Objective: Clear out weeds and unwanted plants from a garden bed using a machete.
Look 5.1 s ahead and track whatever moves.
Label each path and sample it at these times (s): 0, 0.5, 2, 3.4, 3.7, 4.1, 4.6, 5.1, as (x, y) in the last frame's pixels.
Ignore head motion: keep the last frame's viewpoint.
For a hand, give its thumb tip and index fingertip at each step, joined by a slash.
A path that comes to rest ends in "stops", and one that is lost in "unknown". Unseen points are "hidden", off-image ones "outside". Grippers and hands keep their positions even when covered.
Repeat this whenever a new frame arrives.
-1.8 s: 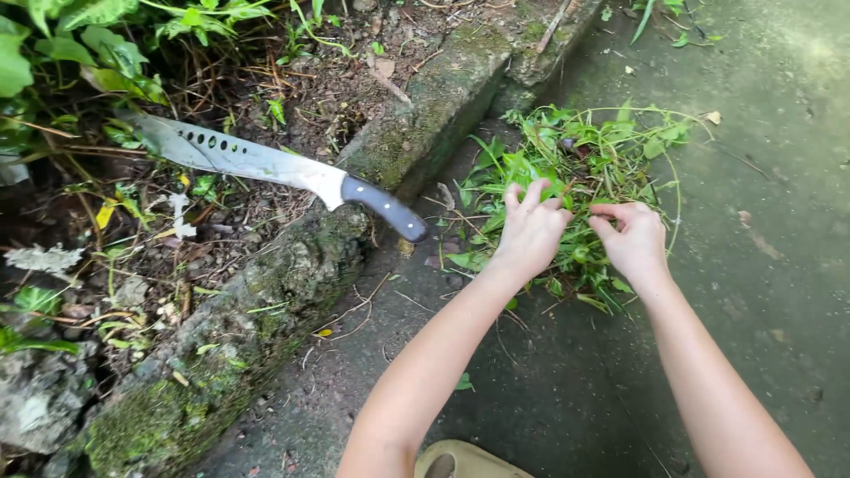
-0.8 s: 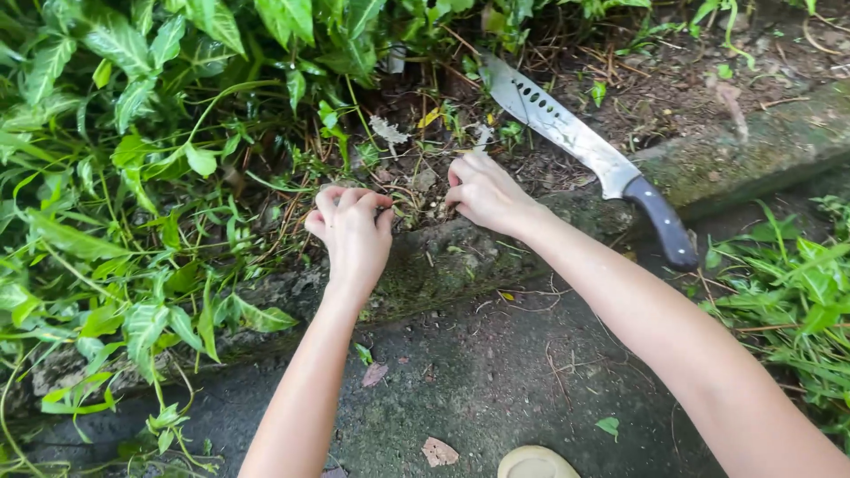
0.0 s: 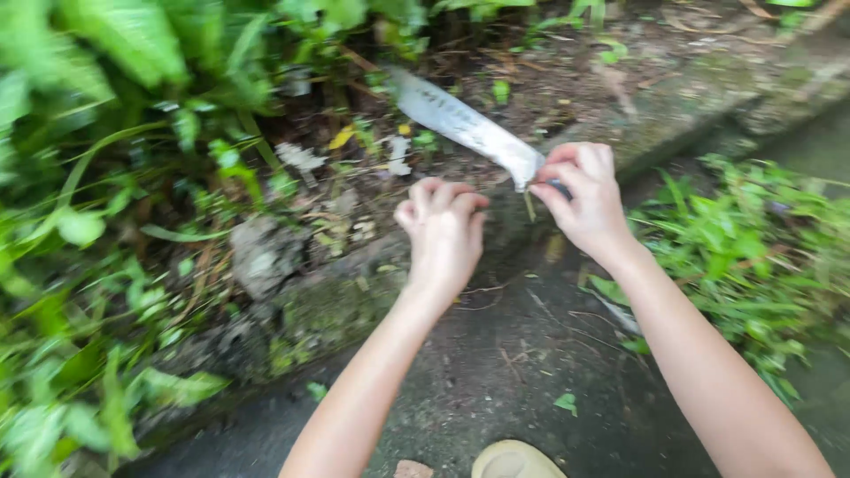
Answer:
machete with perforated blade and dark handle: (489, 139) (489, 139) (476, 218) (474, 199) (473, 197) (551, 157) (555, 166) (560, 166)
left hand: (479, 218)/(483, 208) (733, 295)/(755, 283) (465, 213)/(461, 207) (499, 273)/(490, 267) (481, 260)/(468, 252) (426, 169)/(408, 179) (411, 146)/(410, 135) (406, 149)/(408, 146)
right hand: (532, 192)/(542, 181) (790, 282)/(808, 261) (524, 282)/(558, 269) (545, 207)/(541, 203) (522, 217)/(540, 206) (608, 225)/(613, 229) (581, 218)/(580, 241) (584, 207)/(581, 229)

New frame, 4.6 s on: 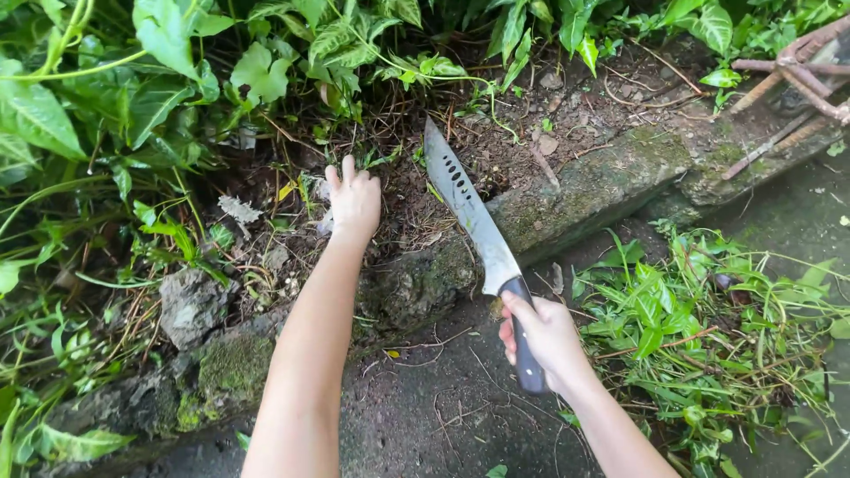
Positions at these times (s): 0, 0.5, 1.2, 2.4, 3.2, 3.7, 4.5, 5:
machete with perforated blade and dark handle: (489, 242) (495, 245) (496, 282) (500, 200) (491, 195) stops
left hand: (368, 197)/(369, 186) (362, 199)/(365, 197) (369, 198)/(373, 194) (387, 213)/(383, 211) (660, 287)/(661, 287) (488, 232)/(486, 218) (323, 196)/(317, 198) (325, 200)/(316, 200)
right hand: (509, 298)/(507, 319) (510, 288)/(508, 308) (533, 313)/(535, 346) (513, 280)/(540, 242) (713, 281)/(724, 247) (549, 255)/(546, 235) (358, 158)/(354, 151) (366, 173)/(364, 174)

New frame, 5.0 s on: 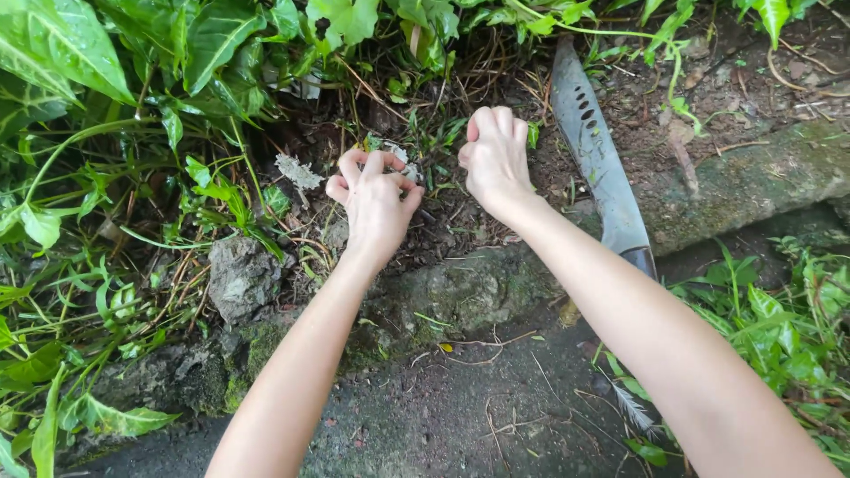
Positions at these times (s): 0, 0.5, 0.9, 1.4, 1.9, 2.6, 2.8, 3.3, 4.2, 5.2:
machete with perforated blade and dark handle: (611, 190) (611, 190) (611, 190) (611, 190) (611, 190) (611, 190) (610, 212) (507, 289) (519, 286) (595, 271)
left hand: (420, 198)/(409, 197) (437, 207)/(433, 206) (434, 200)/(430, 201) (601, 226)/(590, 221) (823, 416)/outside (530, 321)/(527, 311) (471, 288)/(470, 283) (378, 241)/(378, 232) (432, 270)/(447, 242) (534, 331)/(556, 297)
right hand: (469, 168)/(468, 170) (447, 221)/(446, 207) (447, 209)/(451, 205) (625, 251)/(638, 245) outside (653, 315)/(699, 309) (635, 311)/(649, 316) (614, 421)/(618, 408) (633, 402)/(643, 375) (701, 403)/(720, 389)

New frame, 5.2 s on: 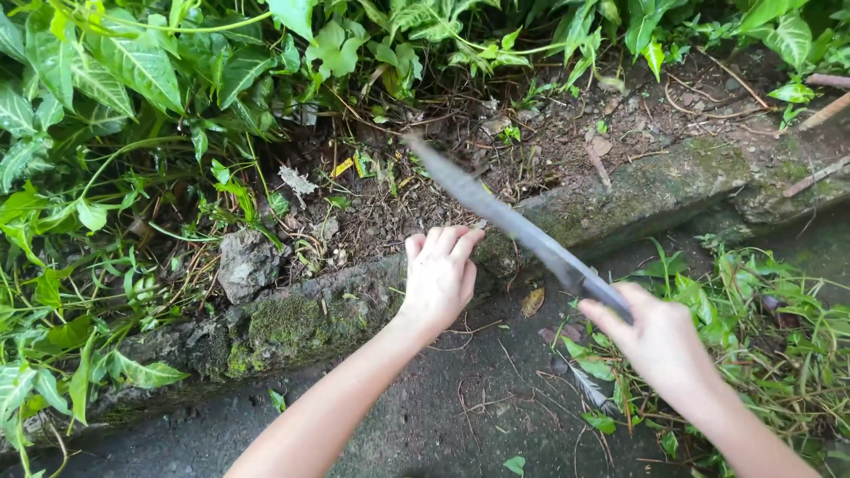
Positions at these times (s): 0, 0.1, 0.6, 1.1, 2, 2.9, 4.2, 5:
machete with perforated blade and dark handle: (525, 234) (484, 251) (508, 148) (553, 222) (516, 198) stops
left hand: (466, 263)/(479, 233) (474, 265)/(485, 237) (465, 269)/(480, 238) (359, 224)/(358, 203) (385, 201)/(384, 203) (394, 161)/(393, 161) (397, 223)/(402, 217) (366, 227)/(376, 214)
right hand: (586, 304)/(605, 299) (549, 311)/(566, 303) (547, 193)/(575, 192) (618, 296)/(633, 311) (498, 239)/(496, 222) (408, 164)/(407, 160) (410, 236)/(415, 230) (391, 227)/(395, 230)

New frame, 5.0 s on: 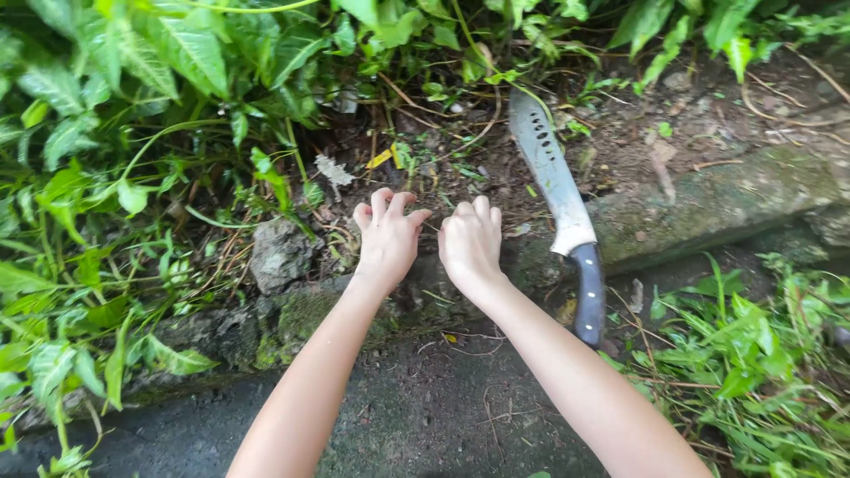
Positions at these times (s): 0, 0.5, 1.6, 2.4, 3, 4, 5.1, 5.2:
machete with perforated blade and dark handle: (568, 208) (568, 208) (574, 204) (529, 216) (529, 216) (529, 216) (416, 261) (370, 266)
rough gray rock: (283, 254) (283, 254) (283, 254) (282, 251) (304, 239) (484, 194) (474, 184) (474, 184)
left hand: (417, 231)/(429, 217) (670, 311)/(698, 298) (355, 306)/(356, 299) (266, 273)/(241, 238) (298, 277)/(245, 220) (459, 226)/(447, 184) (407, 301)/(407, 270) (384, 302)/(383, 272)
right hand: (444, 232)/(448, 236) (718, 330)/(729, 327) (587, 274)/(602, 260) (311, 280)/(310, 229) (301, 268)/(275, 204) (468, 234)/(480, 190) (416, 349)/(434, 343) (383, 358)/(399, 356)

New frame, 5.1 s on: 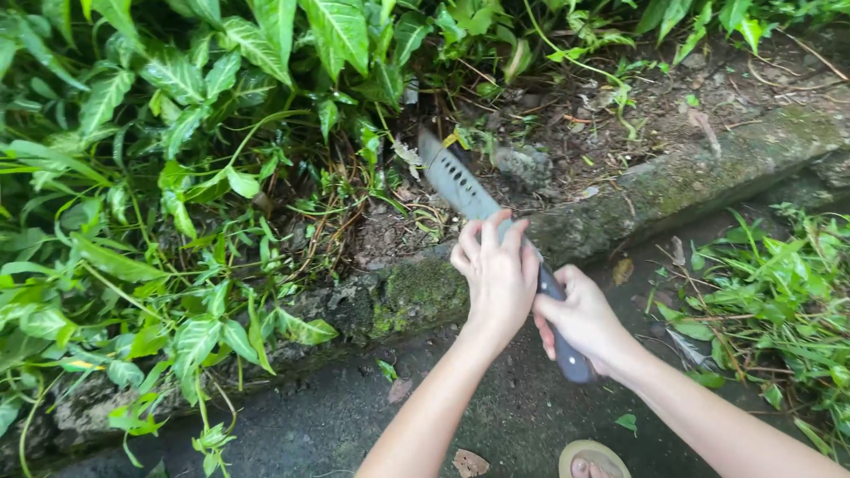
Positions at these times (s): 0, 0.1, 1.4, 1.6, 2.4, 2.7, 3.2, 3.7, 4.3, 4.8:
machete with perforated blade and dark handle: (502, 228) (460, 238) (404, 253) (406, 258) (402, 269) (383, 262) (400, 268) (411, 245) (419, 202) (407, 196)
left hand: (528, 252)/(522, 224) (506, 255)/(499, 230) (441, 269)/(437, 261) (435, 270)/(430, 260) (434, 284)/(432, 285) (416, 277)/(415, 280) (436, 292)/(427, 279) (447, 260)/(444, 253) (316, 214)/(282, 215) (305, 223)/(303, 228)
right hand: (535, 297)/(547, 290) (507, 309)/(519, 306) (439, 318)/(449, 309) (443, 325)/(450, 314) (432, 337)/(432, 330) (431, 328)/(428, 314) (464, 327)/(467, 310) (443, 306)/(444, 299) (486, 260)/(495, 242) (459, 228)/(462, 208)

